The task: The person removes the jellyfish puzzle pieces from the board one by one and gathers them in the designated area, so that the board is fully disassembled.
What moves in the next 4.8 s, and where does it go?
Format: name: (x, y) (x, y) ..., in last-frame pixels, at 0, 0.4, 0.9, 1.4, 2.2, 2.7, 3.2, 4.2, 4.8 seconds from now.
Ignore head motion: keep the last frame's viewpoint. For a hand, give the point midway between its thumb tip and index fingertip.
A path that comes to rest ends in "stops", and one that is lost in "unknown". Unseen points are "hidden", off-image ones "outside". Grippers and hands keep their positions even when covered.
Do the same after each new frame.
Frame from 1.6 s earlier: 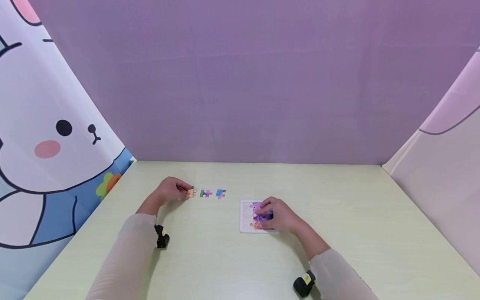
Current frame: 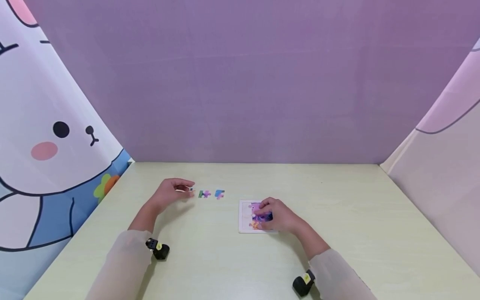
left hand: (191, 190) (199, 191) (214, 195) (230, 199) (245, 201) (249, 201) (253, 204) (248, 209) (248, 210)
right hand: (255, 221) (255, 221) (255, 222) (257, 218) (262, 211) stops

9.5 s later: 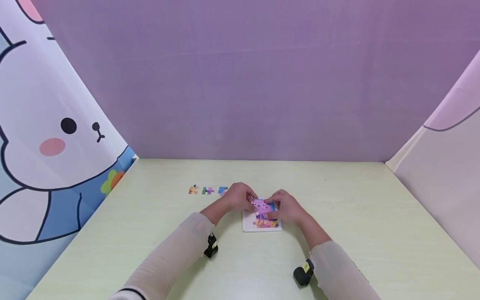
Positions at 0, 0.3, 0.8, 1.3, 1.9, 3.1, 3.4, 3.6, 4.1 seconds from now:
pink jellyfish-face puzzle piece: (259, 203) (255, 204) (249, 205) (243, 205) (234, 206) (218, 207) stops
left hand: (256, 206) (253, 205) (245, 206) (240, 206) (230, 208) (214, 209) (214, 208) (214, 208) (217, 202)

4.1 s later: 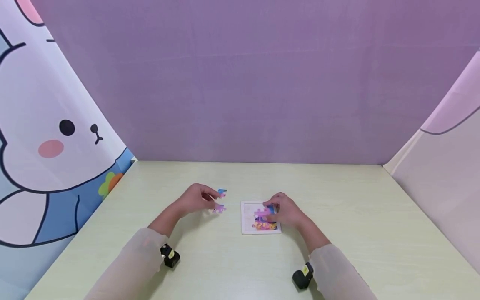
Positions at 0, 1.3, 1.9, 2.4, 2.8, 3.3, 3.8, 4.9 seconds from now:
purple-pink cross-shaped puzzle piece: (259, 216) (259, 216) (259, 216) (260, 216) (259, 216) (259, 215) (258, 213) (251, 211)
left hand: (217, 203) (247, 205) (255, 213) (257, 218) (257, 219) (258, 217) (256, 216) (249, 213)

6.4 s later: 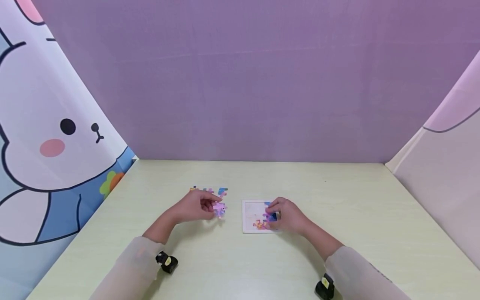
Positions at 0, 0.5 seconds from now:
purple-pink cross-shaped puzzle piece: (219, 209) (207, 208)
left hand: (216, 210) (204, 208)

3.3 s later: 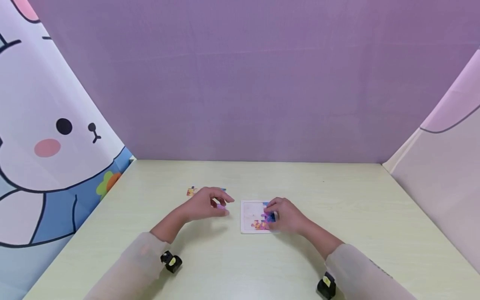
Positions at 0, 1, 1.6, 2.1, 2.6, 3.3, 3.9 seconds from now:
orange-pink edge puzzle piece: (259, 226) (259, 226) (259, 226) (261, 225) (261, 225) (257, 223) (249, 217)
left hand: (229, 208) (253, 222) (256, 223) (255, 226) (255, 225) (251, 222) (244, 215)

